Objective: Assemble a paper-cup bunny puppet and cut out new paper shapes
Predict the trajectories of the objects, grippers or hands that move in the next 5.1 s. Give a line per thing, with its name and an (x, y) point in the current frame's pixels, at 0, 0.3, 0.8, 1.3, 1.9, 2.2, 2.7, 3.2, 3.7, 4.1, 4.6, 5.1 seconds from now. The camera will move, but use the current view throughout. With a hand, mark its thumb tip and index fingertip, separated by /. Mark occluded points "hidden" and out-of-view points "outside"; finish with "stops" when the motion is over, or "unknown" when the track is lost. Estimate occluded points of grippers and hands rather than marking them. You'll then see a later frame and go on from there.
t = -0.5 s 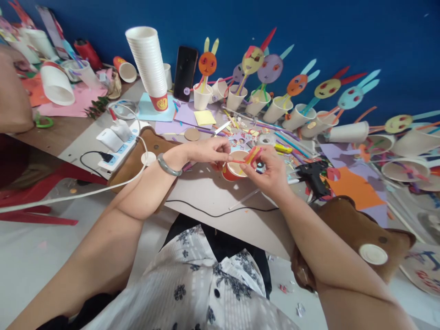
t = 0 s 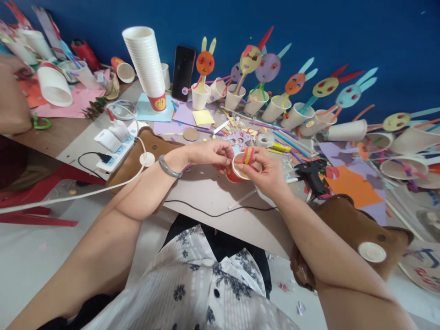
red paper cup with pink and yellow straws: (238, 168) (237, 167) (241, 168) (241, 167) (242, 166) (240, 167) (241, 168) (242, 168) (240, 162) (233, 167) (229, 164) (227, 163)
left hand: (237, 168)/(232, 161) (237, 164)/(231, 158) (236, 162)/(234, 163) (236, 159)/(232, 160) (236, 155)/(235, 157) (243, 179)/(253, 154) (240, 180)/(246, 158) (246, 183)/(245, 159) (245, 172)/(236, 153) (251, 159)/(234, 159) (237, 153)/(228, 156) (238, 159)/(236, 158)
right hand: (235, 164)/(237, 163) (236, 164)/(240, 161) (245, 159)/(244, 152) (245, 159)/(247, 153) (245, 156)/(248, 153) (243, 157)/(245, 158) (243, 160)/(247, 160) (243, 158)/(245, 157) (249, 153)/(252, 151) (240, 159)/(245, 155) (238, 174)/(239, 154) (232, 172)/(232, 158)

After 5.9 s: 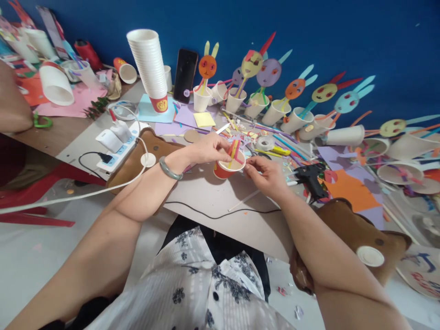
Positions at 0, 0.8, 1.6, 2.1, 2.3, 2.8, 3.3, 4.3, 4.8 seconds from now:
red paper cup with pink and yellow straws: (229, 163) (227, 164) (226, 162) (221, 156) (219, 143) (209, 116) (209, 115) (201, 110) (206, 115)
left hand: (232, 161)/(238, 160) (243, 159)/(243, 162) (242, 155)/(237, 160) (237, 144)/(233, 150) (229, 120)/(225, 126) (197, 86)/(202, 93) (197, 86)/(204, 91) (186, 84)/(186, 86) (192, 87)/(196, 92)
right hand: (241, 165)/(244, 170) (242, 173)/(241, 175) (242, 166)/(239, 169) (282, 149)/(283, 147) (310, 134)/(315, 133) (321, 133)/(322, 129) (303, 130)/(303, 125) (325, 193)/(326, 191) (288, 158)/(288, 153)

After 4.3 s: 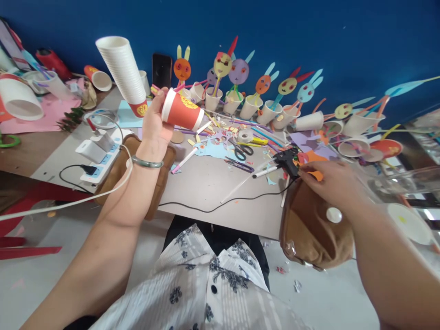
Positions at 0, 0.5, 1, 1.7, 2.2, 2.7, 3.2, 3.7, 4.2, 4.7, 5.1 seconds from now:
red paper cup with pink and yellow straws: (182, 111) (188, 116) (214, 157) (217, 167) stops
yellow glue stick: (258, 141) (258, 141) (272, 130) (247, 124) (258, 123) (255, 123) (241, 122) (235, 130) (235, 130) (235, 130) (231, 131)
left hand: (164, 88)/(164, 90) (170, 90)/(174, 95) (224, 133)/(219, 138) (230, 150)/(228, 155) (230, 148)/(225, 156) (236, 146)/(228, 153) (237, 146)/(232, 152) (237, 147)/(232, 154) (238, 151)/(231, 159) stops
right hand: (300, 174)/(301, 172) (266, 147)/(266, 143) (277, 135)/(279, 134) (248, 131)/(251, 128) (264, 118)/(256, 127) (249, 124)/(254, 124) (227, 158)/(227, 132) (244, 137)/(247, 123) (267, 128)/(267, 129) unknown

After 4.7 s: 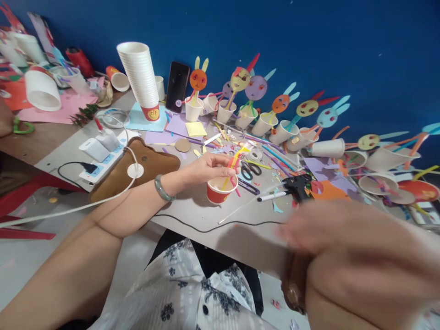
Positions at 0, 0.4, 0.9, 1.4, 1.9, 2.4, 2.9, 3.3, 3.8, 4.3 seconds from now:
yellow glue stick: (243, 149) (239, 150) (259, 156) (251, 169) (244, 171) (256, 160) (260, 166) (242, 172) (235, 176) (249, 176)
left hand: (242, 174)/(235, 177) (244, 173)/(234, 179) (241, 172)/(232, 177) (237, 173)/(231, 180) (232, 174)/(231, 181) (234, 175)/(230, 183) (234, 173)/(230, 182) (233, 170)/(225, 179) (226, 171)/(223, 176) (232, 173)/(228, 181)

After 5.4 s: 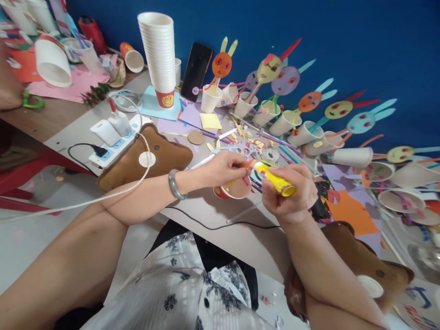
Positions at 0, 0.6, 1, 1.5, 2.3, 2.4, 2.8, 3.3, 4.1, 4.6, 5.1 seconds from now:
yellow glue stick: hidden hidden hidden hidden (277, 169) (267, 179) (274, 178) (318, 154) (292, 165) (296, 170) (297, 169)
black hot glue gun: (321, 199) (321, 199) (321, 199) (321, 199) (321, 199) (321, 199) (321, 199) hidden hidden hidden (314, 193)
right hand: (256, 179)/(267, 167) (250, 181)/(257, 171) (258, 175)/(268, 164) (255, 176)/(263, 166) (259, 173)/(265, 162) (252, 179)/(257, 168) (254, 177)/(259, 168) (312, 152)/(322, 154) (281, 168)/(288, 167) (288, 176)/(291, 171) (307, 200)/(321, 194)

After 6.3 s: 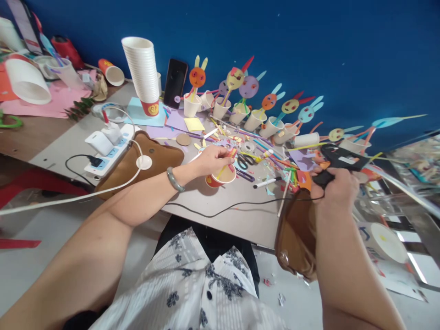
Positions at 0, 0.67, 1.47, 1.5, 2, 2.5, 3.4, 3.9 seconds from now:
black hot glue gun: (340, 161) (283, 173) (269, 164) (271, 164) (277, 170) (268, 172) stops
left hand: (234, 160)/(225, 164) (241, 167)/(233, 171) (241, 169)/(233, 173) (240, 168)/(234, 173) (238, 163)/(235, 169) stops
right hand: (322, 170)/(332, 163) (271, 178)/(262, 181) (258, 167)/(249, 170) (258, 166)/(250, 169) (262, 173)/(255, 174) (256, 175)/(247, 186) (253, 176)/(247, 193) (252, 175)/(246, 188)

